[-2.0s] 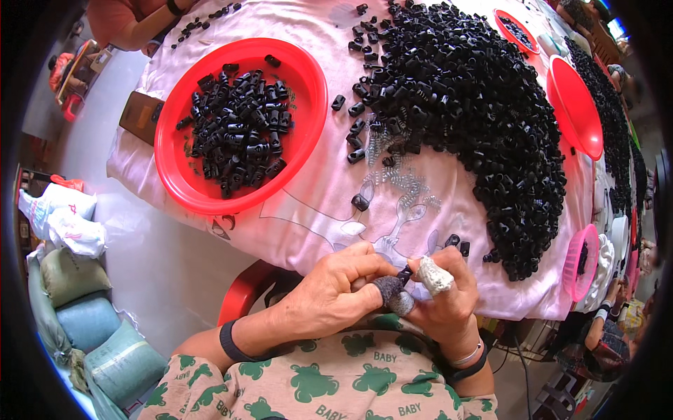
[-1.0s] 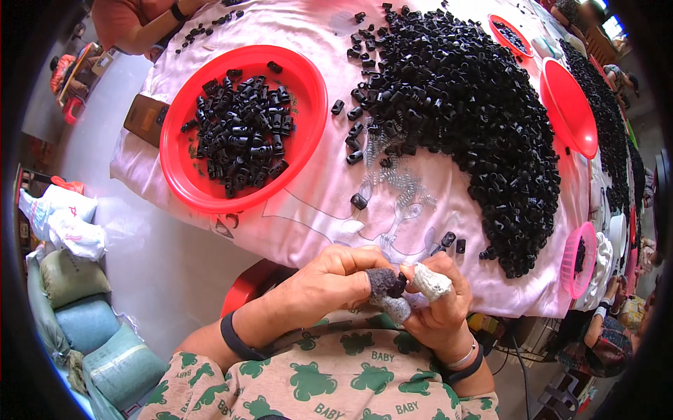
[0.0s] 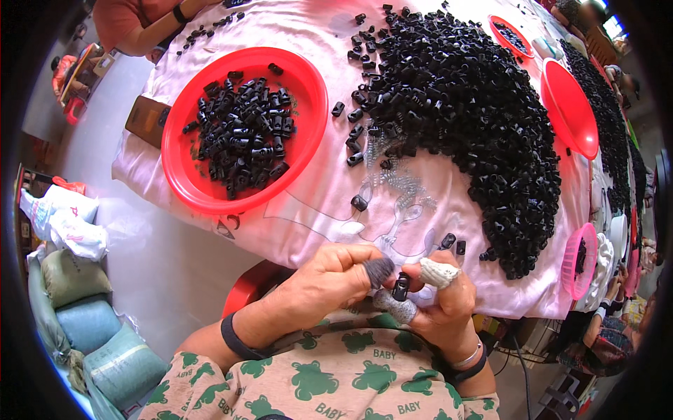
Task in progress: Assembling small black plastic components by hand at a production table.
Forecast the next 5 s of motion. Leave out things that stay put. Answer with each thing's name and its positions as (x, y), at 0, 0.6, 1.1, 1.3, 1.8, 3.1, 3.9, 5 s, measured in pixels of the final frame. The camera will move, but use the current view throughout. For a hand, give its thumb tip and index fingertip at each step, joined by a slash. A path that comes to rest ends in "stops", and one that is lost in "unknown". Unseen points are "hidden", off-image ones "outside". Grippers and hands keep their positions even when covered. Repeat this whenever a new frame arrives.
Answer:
black plastic cord lock: (401, 287) (390, 265) hidden hidden hidden hidden hidden hidden
black plastic barrel: (359, 203) (359, 203) (359, 203) (365, 209) hidden (364, 235) (371, 242) (390, 259)
left hand: (389, 272)/(391, 284) (378, 270)/(381, 266) (333, 219)/(356, 190) (332, 223)/(360, 197) (338, 228)/(358, 206) (362, 243)/(364, 203) (359, 241)/(370, 227) (384, 262)/(387, 250)
right hand: (387, 297)/(404, 270) (391, 291)/(409, 251) (409, 269)/(417, 250) (411, 269)/(420, 249) (417, 265)/(424, 240) (395, 261)/(396, 253) (411, 269)/(429, 246) (409, 283)/(399, 254)

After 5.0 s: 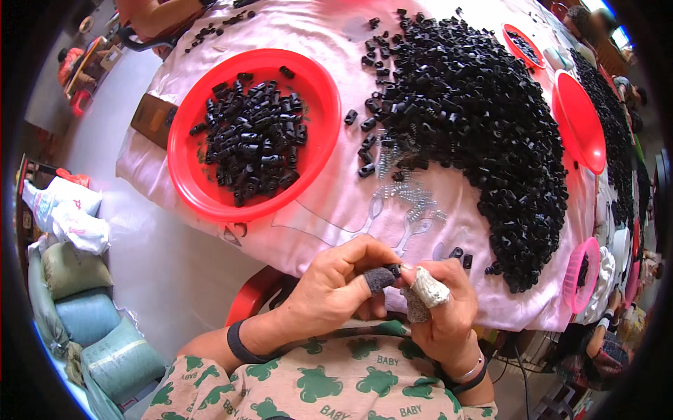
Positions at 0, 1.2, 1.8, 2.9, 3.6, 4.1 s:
black plastic barrel: (393, 272) (367, 248) (367, 244) (379, 260) (389, 270) (401, 272)
small black plastic plunger: hidden hidden hidden (458, 270) (426, 270) (434, 273)
small metal spring: (405, 267) (367, 247) hidden hidden hidden hidden
left hand: (388, 274)/(391, 262) (357, 248)/(361, 238) (356, 242)/(360, 236) (371, 261)/(374, 251) (382, 269)/(386, 262) (396, 270)/(398, 262)
right hand: (411, 294)/(402, 268) (488, 291)/(486, 260) (491, 283)/(489, 258) (450, 281)/(464, 262) (416, 284)/(431, 263) (423, 283)/(435, 263)

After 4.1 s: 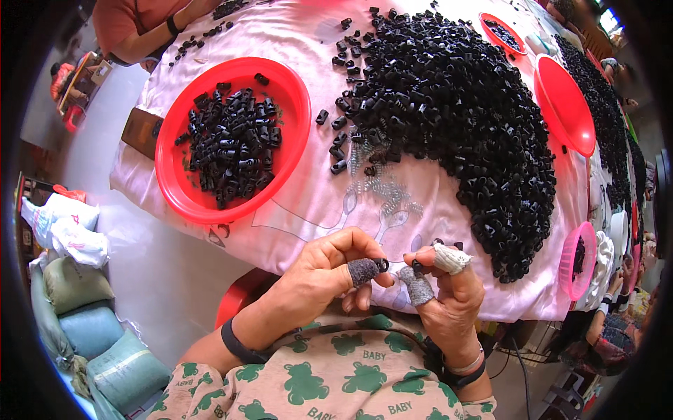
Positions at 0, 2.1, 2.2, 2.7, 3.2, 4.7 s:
small black plastic plunger: (416, 267) (402, 265) (399, 268) (398, 266) (392, 269) hidden
left hand: (374, 264)/(378, 256) (370, 271)/(378, 262) (370, 271)/(378, 262) (376, 276)/(381, 268) (375, 275)/(382, 266) (361, 284)/(380, 270)
right hand: (407, 277)/(417, 256) (398, 287)/(409, 256) (394, 287)/(406, 258) (393, 285)/(404, 259) (394, 283)/(396, 260) (387, 287)/(380, 260)

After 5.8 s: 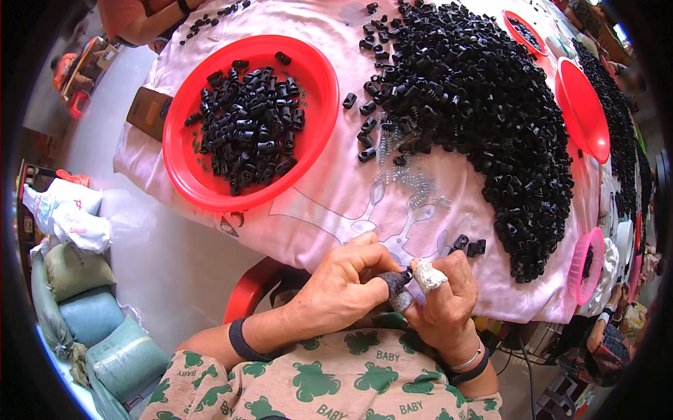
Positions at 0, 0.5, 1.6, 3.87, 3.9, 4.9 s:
black plastic barrel: (405, 276) (405, 271) (411, 278) (384, 237) (384, 236) hidden
small black plastic plunger: (409, 271) (409, 265) (414, 269) (412, 219) stops
left hand: (393, 284)/(399, 279) (388, 281)/(395, 279) (389, 287)/(404, 274) (379, 251)/(381, 230) (378, 249)/(381, 230) (371, 226)/(369, 217)
right hand: (409, 288)/(417, 270) (409, 282)/(417, 260) (408, 285)/(422, 271) (485, 247)/(496, 229) (491, 247)/(502, 230) (478, 262)/(483, 234)

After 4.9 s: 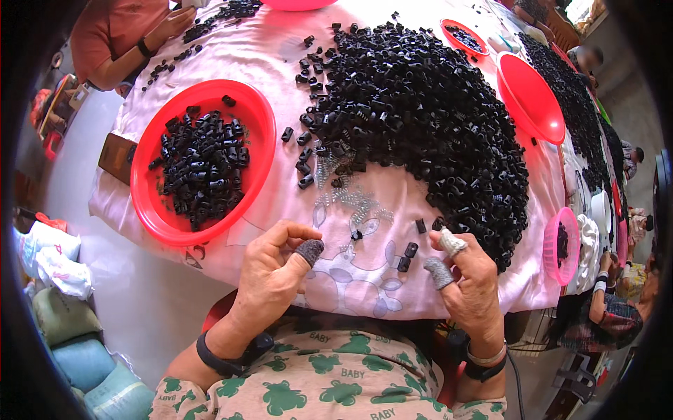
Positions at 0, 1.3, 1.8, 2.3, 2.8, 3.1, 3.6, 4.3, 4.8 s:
black plastic barrel: (404, 265) (392, 280) (361, 289) (341, 273) (293, 224) (290, 221) (338, 258) (348, 270) (353, 274)
small metal spring: hidden hidden hidden hidden hidden hidden (370, 250) (348, 267) hidden
left hand: (318, 246)/(317, 239) (331, 273)/(337, 258) (351, 297)/(356, 278) (320, 276)/(327, 264) (262, 241)/(283, 221) (261, 235)/(279, 218) (321, 268)/(324, 251) (333, 282)/(332, 265) (336, 282)/(339, 269)
right hand: (435, 265)/(434, 238) (379, 298)/(403, 268) (361, 301)/(382, 261) (393, 282)/(393, 261) (367, 261)/(357, 248) (355, 262)/(348, 253) (371, 262)/(371, 241) (363, 285)/(348, 258) (373, 291)/(360, 262)

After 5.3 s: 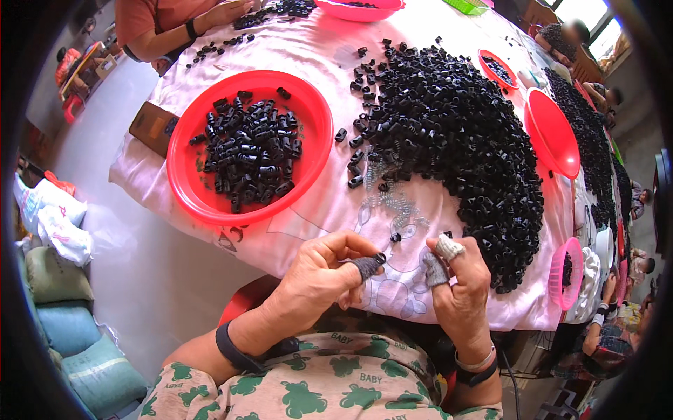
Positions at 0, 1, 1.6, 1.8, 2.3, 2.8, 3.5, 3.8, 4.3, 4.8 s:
small black plastic plunger: (395, 237) hidden (396, 270) (398, 274) (401, 288) (397, 275) (396, 273) (397, 273) (404, 265) (398, 267)
black plastic barrel: (379, 259) (371, 247) (391, 274) (393, 276) (397, 290) (389, 270) (388, 267) (388, 268) (393, 272) (393, 273)
left hand: (369, 270)/(377, 258) (360, 255)/(365, 244) (383, 279)/(388, 269) (383, 281)/(390, 269) (390, 290)/(398, 284) (379, 273)/(386, 265) (380, 271)/(386, 263) (378, 272)/(384, 263) (383, 277)/(386, 270) (383, 280)/(387, 270)
right hand: (434, 269)/(430, 244) (398, 261)/(393, 241) (398, 292)/(406, 265) (393, 300)/(405, 264) (409, 296)/(413, 272) (402, 290)/(401, 265) (396, 287)/(397, 263) (395, 287)/(398, 268) (408, 279)/(412, 254) (401, 282)/(406, 262)

